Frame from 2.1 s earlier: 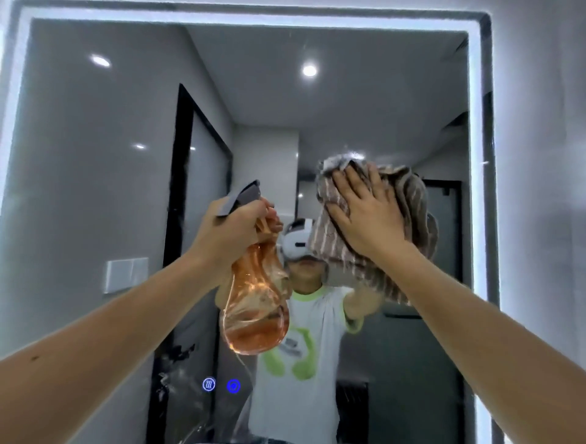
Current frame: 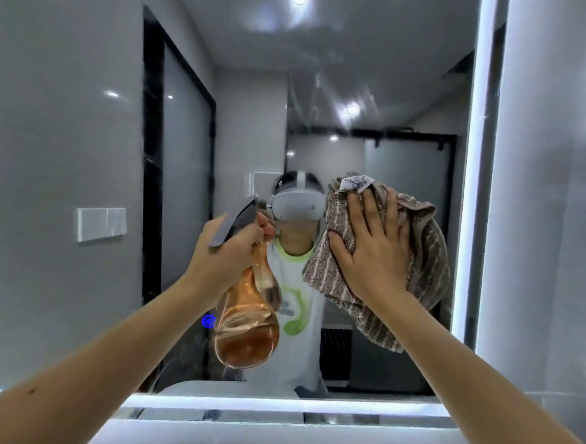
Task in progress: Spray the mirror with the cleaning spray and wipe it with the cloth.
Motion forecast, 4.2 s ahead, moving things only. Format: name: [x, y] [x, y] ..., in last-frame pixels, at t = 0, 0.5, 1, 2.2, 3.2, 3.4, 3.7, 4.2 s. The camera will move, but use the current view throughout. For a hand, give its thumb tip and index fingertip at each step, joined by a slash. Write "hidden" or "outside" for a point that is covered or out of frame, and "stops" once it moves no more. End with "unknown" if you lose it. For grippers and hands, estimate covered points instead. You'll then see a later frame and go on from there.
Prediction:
orange spray bottle: [245, 293] [274, 269] [272, 200] [6, 253] outside [4, 413] [35, 419] [44, 429]
brown striped cloth: [377, 258] [384, 236] [380, 138] [208, 186] [143, 321] [161, 327] [196, 335] [201, 335]
left hand: [267, 227]/[281, 226] [284, 208]/[299, 205] [291, 135]/[291, 128] [35, 176]/[33, 171] [23, 323]/[33, 332] [50, 330]/[61, 336] [86, 336]/[78, 344] [81, 350]/[96, 359]
right hand: [332, 230]/[358, 187] [338, 207]/[364, 162] [328, 104]/[350, 52] [150, 164]/[151, 112] [107, 315]/[103, 276] [127, 319]/[131, 280] [156, 325]/[173, 283] [164, 326]/[170, 282]

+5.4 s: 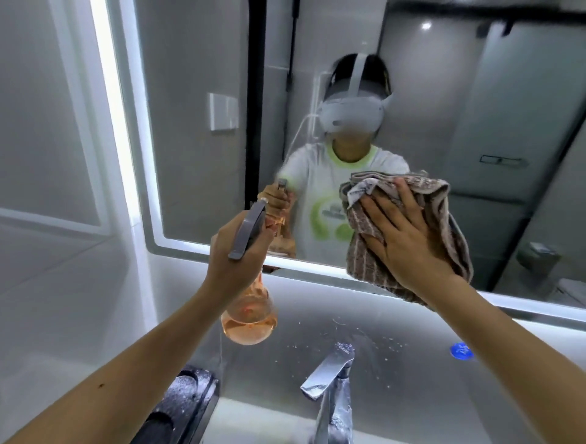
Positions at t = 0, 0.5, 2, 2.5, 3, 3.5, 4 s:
orange spray bottle: [249, 282] [205, 275] [205, 280] [235, 296] [342, 314] [351, 308] [444, 335]
brown striped cloth: [406, 234] [328, 225] [310, 242] [320, 238] [473, 283] [434, 268] [562, 292]
left hand: [269, 226]/[259, 243] [223, 221]/[220, 232] [223, 227]/[222, 234] [254, 245]/[246, 252] [353, 269]/[347, 277] [363, 258]/[355, 271] [455, 288]/[459, 269]
right hand: [365, 225]/[363, 189] [290, 220]/[284, 185] [276, 240]/[264, 211] [287, 236]/[278, 207] [427, 271]/[418, 239] [395, 259]/[387, 230] [514, 280]/[506, 252]

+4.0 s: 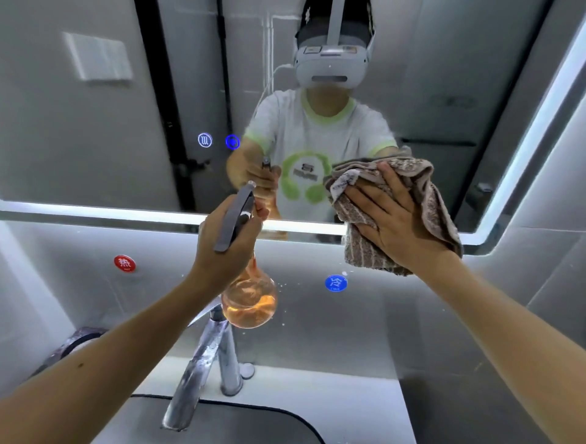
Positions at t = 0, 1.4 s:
orange spray bottle: [245, 264] [318, 264]
brown striped cloth: [394, 214] [423, 217]
left hand: [260, 217]/[264, 197] [339, 221]/[338, 211]
right hand: [356, 208]/[345, 180] [385, 210]/[380, 178]

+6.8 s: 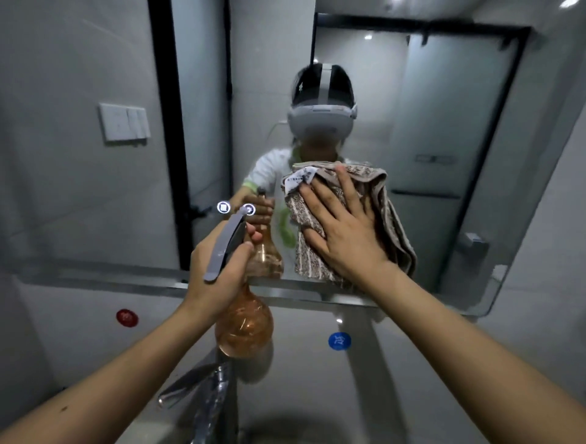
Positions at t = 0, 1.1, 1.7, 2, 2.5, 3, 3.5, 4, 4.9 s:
orange spray bottle: [240, 288] outside outside [13, 128] [45, 48] [17, 65] outside outside outside
brown striped cloth: [346, 225] [92, 174] [112, 65] [164, 44] outside outside [143, 11] outside [10, 13]
left hand: [251, 236]/[258, 226] outside outside [11, 44]/[20, 57] outside outside outside outside outside
right hand: [303, 222]/[305, 179] [55, 163]/[45, 126] [55, 47]/outside [100, 19]/outside outside outside outside outside outside

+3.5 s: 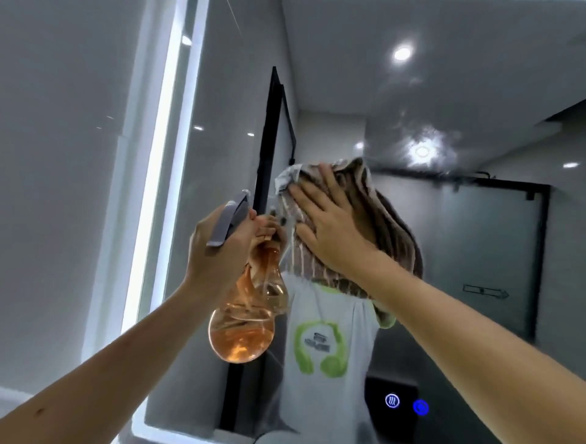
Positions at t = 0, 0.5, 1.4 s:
orange spray bottle: [239, 286] [170, 312] [130, 301]
brown striped cloth: [350, 229] [318, 211] [237, 217]
left hand: [260, 216]/[262, 214] [193, 246]/[195, 238] [140, 237]/[147, 234]
right hand: [296, 217]/[295, 183] [275, 194]/[277, 158] [199, 212]/[189, 179]

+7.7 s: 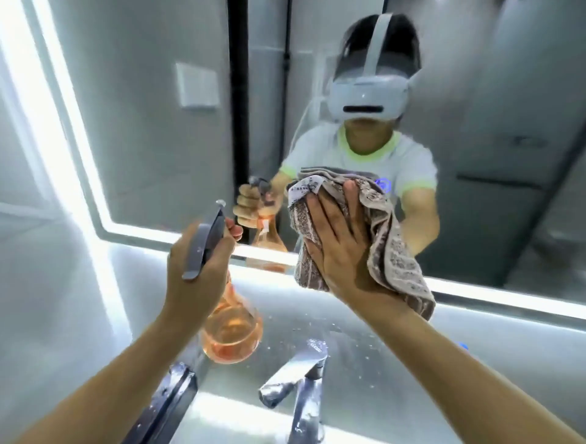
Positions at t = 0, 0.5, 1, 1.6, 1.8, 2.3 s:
orange spray bottle: hidden hidden [441, 374] outside outside hidden
brown striped cloth: hidden hidden [579, 300] outside outside hidden

